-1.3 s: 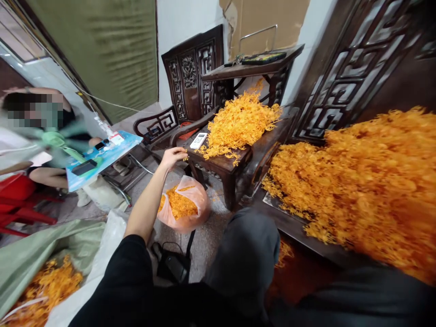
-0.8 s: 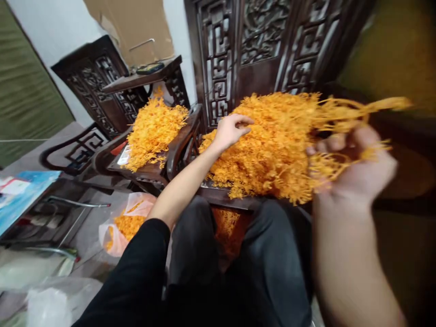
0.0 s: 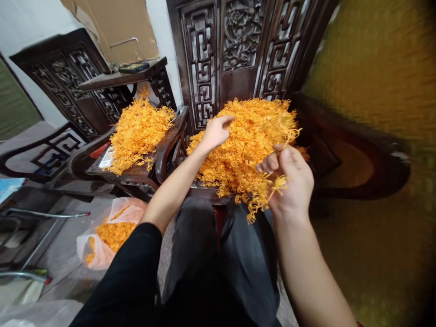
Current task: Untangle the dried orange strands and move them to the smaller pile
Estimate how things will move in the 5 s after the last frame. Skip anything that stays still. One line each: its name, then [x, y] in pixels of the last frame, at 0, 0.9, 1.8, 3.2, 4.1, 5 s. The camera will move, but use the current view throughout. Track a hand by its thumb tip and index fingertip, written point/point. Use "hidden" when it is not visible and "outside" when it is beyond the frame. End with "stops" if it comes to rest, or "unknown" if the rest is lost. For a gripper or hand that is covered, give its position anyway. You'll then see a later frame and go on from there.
branched orange strand sprig: [269, 173] [212, 205] [211, 205] [205, 209] stops
left hand: [229, 135]/[239, 125] [221, 198]/[226, 203] [215, 197]/[218, 211] [204, 197]/[210, 207] [214, 201]/[213, 216] [211, 198]/[216, 207]
right hand: [283, 147]/[275, 150] [225, 167]/[224, 162] [221, 145]/[232, 157] [244, 169]/[244, 182] [209, 197]/[209, 197] [218, 172]/[224, 176]

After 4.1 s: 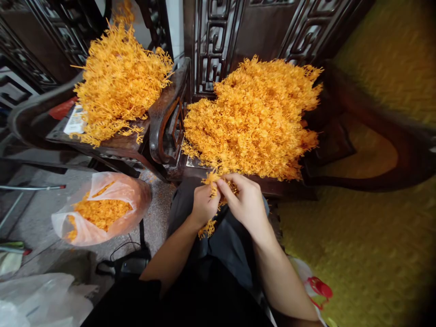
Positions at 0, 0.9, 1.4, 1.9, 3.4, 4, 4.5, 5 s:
left hand: [222, 186]/[218, 201] [220, 182]/[222, 192] [219, 182]/[220, 194] [217, 180]/[220, 190] [224, 180]/[221, 191] [219, 180]/[219, 192] [225, 186]/[222, 197] [229, 187]/[226, 200]
right hand: [219, 181]/[217, 182] [233, 152]/[236, 158] [287, 122]/[280, 140] [226, 161]/[226, 159] [227, 149]/[230, 151] [261, 125]/[257, 131] [230, 141]/[229, 147] [221, 159]/[222, 168]

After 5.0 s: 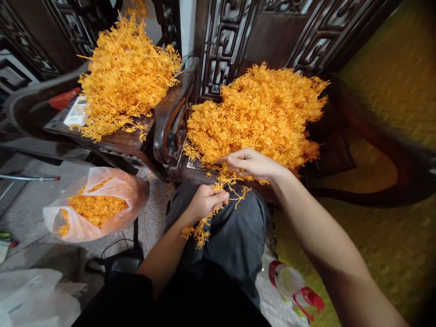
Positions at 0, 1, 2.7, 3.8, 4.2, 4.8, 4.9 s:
branched orange strand sprig: [214, 202] [208, 201] [206, 207] [202, 207] [198, 195] [228, 199] [227, 201]
left hand: [232, 192]/[227, 204] [227, 190]/[209, 186] [225, 182]/[219, 180] [184, 163]/[199, 177] [187, 188]/[199, 197] [216, 218]/[215, 203] [233, 213]/[226, 202]
right hand: [227, 164]/[225, 172] [269, 148]/[271, 158] unknown

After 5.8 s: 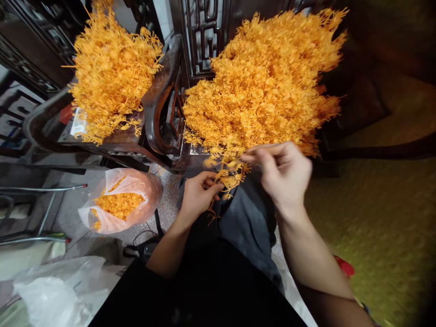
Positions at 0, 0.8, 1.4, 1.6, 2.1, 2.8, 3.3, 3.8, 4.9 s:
branched orange strand sprig: [223, 177] [223, 175] [223, 170] [223, 169] [223, 178] [219, 180] [221, 177] [225, 196] [229, 196]
left hand: [225, 184]/[218, 180] [223, 183]/[212, 185] [223, 177]/[214, 180] [222, 177]/[214, 180] [223, 178]/[214, 181] [224, 177]/[214, 181] [223, 177]/[216, 181] [221, 180]/[217, 194] [222, 184]/[221, 197]
right hand: [267, 143]/[267, 150] [265, 109]/[255, 129] [257, 121]/[242, 123] [252, 124]/[242, 121] [290, 154]/[287, 151] [226, 176]/[228, 176] [240, 156]/[243, 155] [254, 127]/[256, 130] [273, 105]/[266, 116]

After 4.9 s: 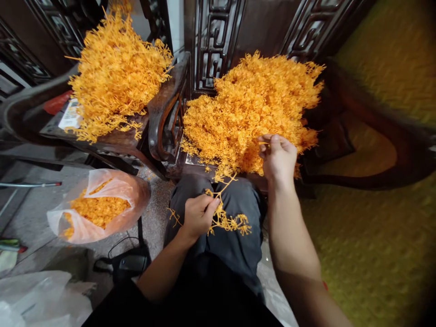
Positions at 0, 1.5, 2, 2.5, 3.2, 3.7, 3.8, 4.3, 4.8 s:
branched orange strand sprig: [223, 209] [213, 208] [213, 205] [218, 200] [206, 197] [208, 192] stops
small clump of orange strands: hidden hidden hidden [276, 166] [282, 181] [249, 181] [275, 177] hidden hidden
left hand: [217, 196]/[216, 209] [204, 189]/[209, 198] [207, 185]/[209, 184] [220, 198]/[210, 198] [216, 193]/[207, 191] [218, 193]/[209, 190] [218, 194]/[209, 190] [222, 200]/[211, 196] [216, 203]/[201, 197]
right hand: [270, 129]/[262, 137] [247, 146]/[248, 153] [215, 195]/[214, 191] [262, 157]/[267, 166] [272, 171]/[268, 180] [240, 172]/[239, 178] [258, 167]/[254, 174] [253, 146]/[254, 155] [227, 155]/[230, 160]

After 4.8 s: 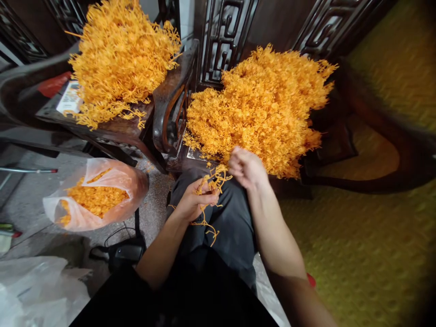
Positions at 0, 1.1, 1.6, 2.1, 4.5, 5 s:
small clump of orange strands: hidden [234, 191] [367, 148] [302, 48] hidden hidden
left hand: [219, 199]/[204, 192] [228, 201]/[216, 192] [228, 203]/[213, 195] [211, 205]/[208, 210] unknown
right hand: [234, 151]/[235, 157] [223, 197]/[224, 181] [356, 145]/[335, 158] [285, 50]/[286, 49] [283, 111]/[281, 101] [216, 112]/[207, 97]

